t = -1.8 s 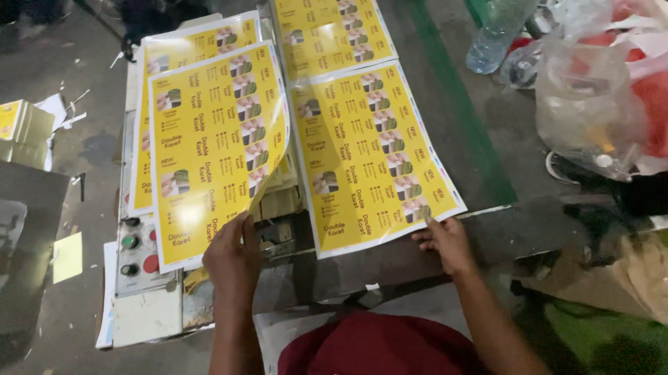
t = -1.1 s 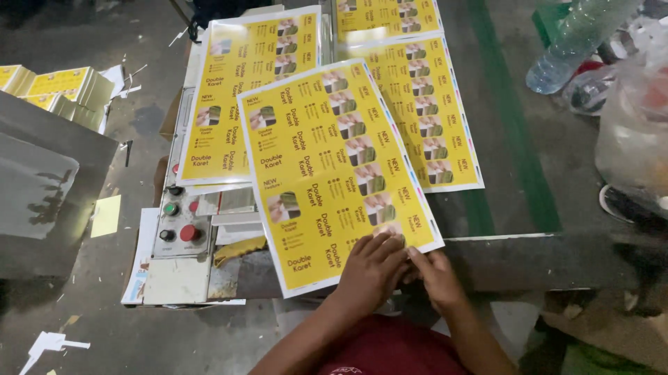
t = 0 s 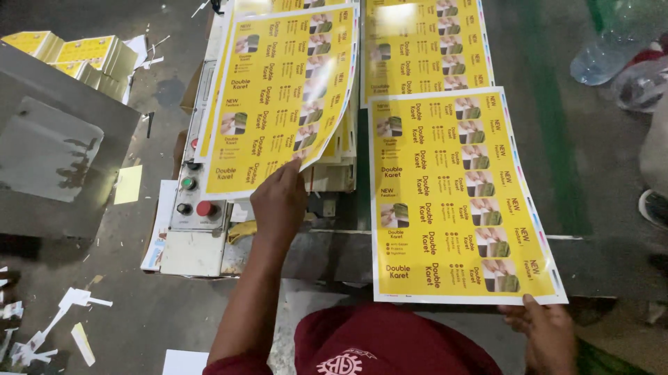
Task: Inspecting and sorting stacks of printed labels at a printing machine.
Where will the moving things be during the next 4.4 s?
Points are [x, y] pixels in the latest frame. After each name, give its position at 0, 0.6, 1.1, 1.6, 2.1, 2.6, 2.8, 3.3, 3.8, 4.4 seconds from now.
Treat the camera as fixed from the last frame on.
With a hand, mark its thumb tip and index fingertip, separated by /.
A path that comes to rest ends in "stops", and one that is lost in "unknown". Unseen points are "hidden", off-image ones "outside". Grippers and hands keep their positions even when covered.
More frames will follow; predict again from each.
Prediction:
yellow printed label sheet: [451, 194] [434, 166] [428, 26] stops
yellow printed label sheet: [280, 99] [290, 113] [295, 130] [389, 164] [468, 197] [464, 195] [452, 191] [435, 156] outside outside
yellow printed label sheet: hidden hidden [325, 80] [325, 80] [325, 80] [308, 100] [299, 103] [285, 114] [315, 146] [423, 180]
left hand: [297, 177]/[298, 161] [306, 185]/[304, 175] [324, 214]/[328, 195] [397, 251]/[398, 220] [313, 173]/[292, 147] [290, 178]/[292, 165] [291, 181]/[291, 171] [297, 181]/[297, 174] [349, 225]/[352, 206] [340, 214]/[339, 201]
right hand: [530, 300]/[526, 297] [499, 261]/[498, 257] [472, 253]/[481, 234] [437, 251]/[431, 243] [514, 285]/[507, 279] [516, 288]/[507, 284] [510, 286]/[503, 282] [491, 236]/[492, 228] [449, 252]/[449, 233] [474, 260]/[469, 252]

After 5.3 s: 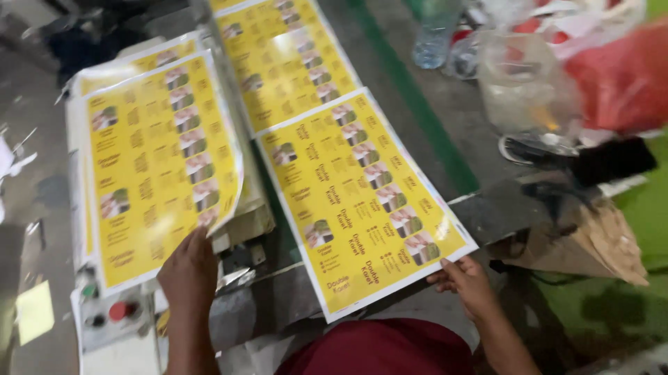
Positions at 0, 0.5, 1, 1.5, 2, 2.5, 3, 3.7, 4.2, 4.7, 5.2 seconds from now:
yellow printed label sheet: [360, 203] [322, 183] [227, 31] [227, 31] [227, 31] [227, 31] [227, 31] [227, 31] [227, 31] [227, 31] hidden
yellow printed label sheet: [159, 172] [156, 189] [160, 197] [257, 209] [342, 212] [350, 203] [322, 194] [249, 90] stops
yellow printed label sheet: hidden hidden [130, 144] [130, 144] [130, 144] [139, 170] [147, 186] [141, 207] [233, 221] [335, 202] [341, 198]
yellow printed label sheet: hidden hidden hidden hidden hidden hidden hidden [121, 143] [121, 143] [121, 143] [140, 165]
left hand: [204, 240]/[203, 228] [209, 251]/[204, 243] [236, 265]/[232, 247] [328, 270]/[316, 248] [247, 226]/[207, 205] [197, 230]/[193, 223] [219, 251]/[213, 242] [249, 263]/[243, 250] [315, 266]/[308, 247] [233, 227]/[195, 207] [188, 233]/[184, 225]
right hand: [445, 263]/[440, 260] [414, 240]/[410, 235] [390, 243]/[387, 228] [369, 251]/[362, 252] [442, 257]/[437, 255] [448, 254]/[444, 256] [424, 249]/[422, 245] [386, 239]/[383, 224] [372, 254]/[365, 247] [446, 251]/[441, 246] [456, 256]/[454, 251]

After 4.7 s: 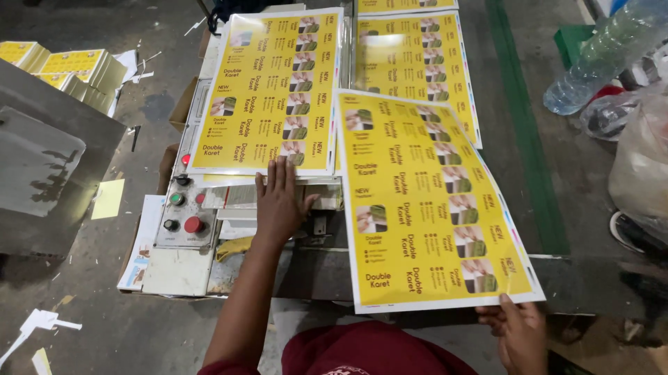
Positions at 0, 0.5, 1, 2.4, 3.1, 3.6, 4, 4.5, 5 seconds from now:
yellow printed label sheet: [428, 203] [435, 202] [418, 180] [385, 41] stops
yellow printed label sheet: [271, 92] [276, 110] [283, 123] [373, 172] [426, 187] [418, 178] [411, 149] [396, 48] [396, 48]
yellow printed label sheet: hidden hidden hidden [256, 103] [270, 114] [281, 124] [276, 125] [302, 159] [379, 167]
left hand: [312, 193]/[287, 164] [284, 182]/[284, 174] [291, 197]/[290, 191] [323, 200]/[322, 189] [294, 188]/[295, 173] [309, 197]/[309, 182] [308, 196]/[312, 185] [383, 244]/[382, 227] [330, 195]/[320, 179]
right hand: [506, 298]/[501, 291] [514, 308]/[512, 302] [484, 276]/[484, 270] [455, 251]/[452, 244] [499, 275]/[498, 271] [484, 269]/[484, 267] [475, 230]/[476, 227] [413, 253]/[409, 239] [465, 255]/[462, 250]

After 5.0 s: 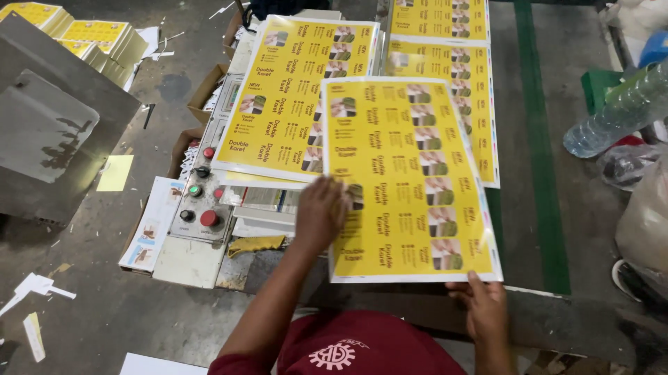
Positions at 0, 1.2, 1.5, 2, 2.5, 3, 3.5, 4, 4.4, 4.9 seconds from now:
yellow printed label sheet: [407, 179] [447, 198] [448, 174] [490, 73] stops
yellow printed label sheet: [292, 96] [332, 111] [328, 114] [407, 150] [417, 180] [465, 202] [462, 205] [460, 178] [489, 54] [489, 54]
yellow printed label sheet: hidden hidden hidden [308, 56] [308, 56] [306, 101] [315, 114] [315, 119] [345, 151] [401, 182]
left hand: [349, 199]/[341, 182] [327, 189]/[324, 185] [322, 191]/[321, 187] [402, 254]/[401, 245] [354, 199]/[354, 193] [327, 197]/[320, 174] [327, 191]/[326, 187] [327, 195]/[328, 189] [369, 240]/[373, 228] [364, 218]/[366, 211]
right hand: [472, 276]/[469, 271] [491, 299]/[487, 294] [484, 268]/[488, 260] [414, 273]/[410, 260] [467, 276]/[459, 270] [503, 308]/[499, 305] [495, 311]/[489, 312] [477, 270]/[476, 266] [440, 276]/[436, 261] [455, 275]/[447, 270]

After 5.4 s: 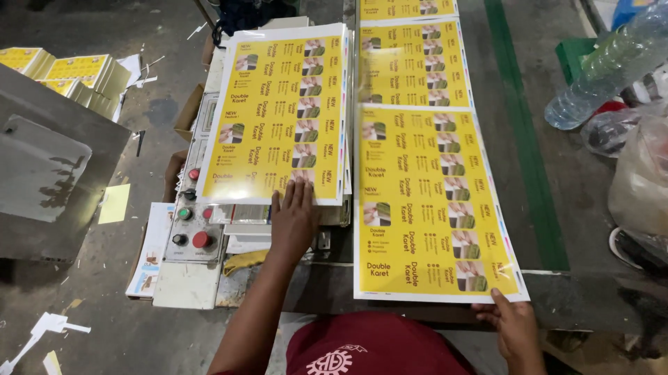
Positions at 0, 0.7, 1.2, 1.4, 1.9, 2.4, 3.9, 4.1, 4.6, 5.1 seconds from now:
yellow printed label sheet: [430, 203] [426, 206] [420, 173] [417, 59] [417, 59] [417, 59] [417, 59] [417, 59] [417, 59] hidden
yellow printed label sheet: [280, 117] [287, 139] [288, 143] [302, 160] [367, 184] [431, 203] [437, 85] stops
yellow printed label sheet: hidden hidden hidden [271, 111] [271, 111] [271, 111] [293, 150] [324, 173] [377, 192] [431, 208]
left hand: [320, 210]/[305, 183] [313, 212]/[311, 203] [312, 216]/[311, 202] [341, 236]/[344, 220] [387, 256]/[383, 235] [329, 210]/[301, 176] [319, 227]/[323, 210] [371, 251]/[374, 235] [346, 217]/[346, 208] [312, 204]/[298, 180]
right hand: [496, 292]/[491, 290] [491, 299]/[484, 297] [487, 265]/[490, 257] [470, 274]/[470, 260] [443, 269]/[435, 265] [501, 296]/[497, 291] [467, 273]/[471, 260] [421, 279]/[418, 258] [459, 271]/[453, 266] [505, 297]/[499, 295]

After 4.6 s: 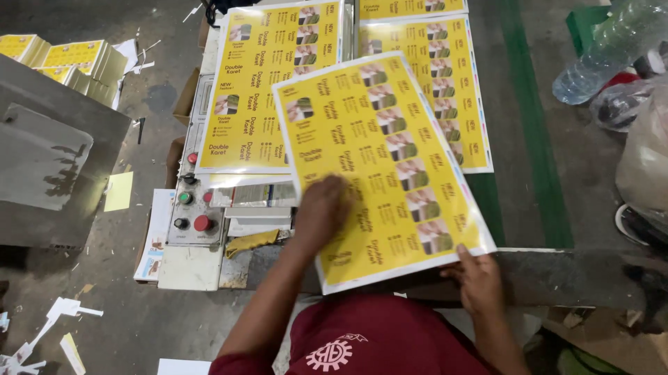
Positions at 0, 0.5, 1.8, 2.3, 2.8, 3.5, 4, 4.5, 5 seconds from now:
yellow printed label sheet: [378, 172] [434, 187] [449, 149] [415, 21] stops
yellow printed label sheet: [261, 83] [261, 83] [291, 112] [354, 157] [347, 150] [449, 174] [429, 173] [423, 136] [423, 136]
yellow printed label sheet: hidden hidden hidden [283, 69] [283, 69] [283, 69] [278, 92] [280, 104] [354, 158]
left hand: [347, 199]/[347, 189] [312, 187]/[298, 163] [291, 186]/[293, 183] [402, 242]/[401, 234] [378, 223]/[378, 210] [315, 197]/[298, 169] [301, 183]/[299, 169] [300, 175]/[302, 176] [402, 245]/[399, 230]
right hand: [463, 250]/[457, 246] [509, 276]/[503, 273] [476, 248]/[484, 238] [395, 254]/[390, 239] [412, 237]/[406, 233] [509, 271]/[506, 266] [484, 267]/[482, 261] [465, 249]/[468, 235] [426, 242]/[420, 236]

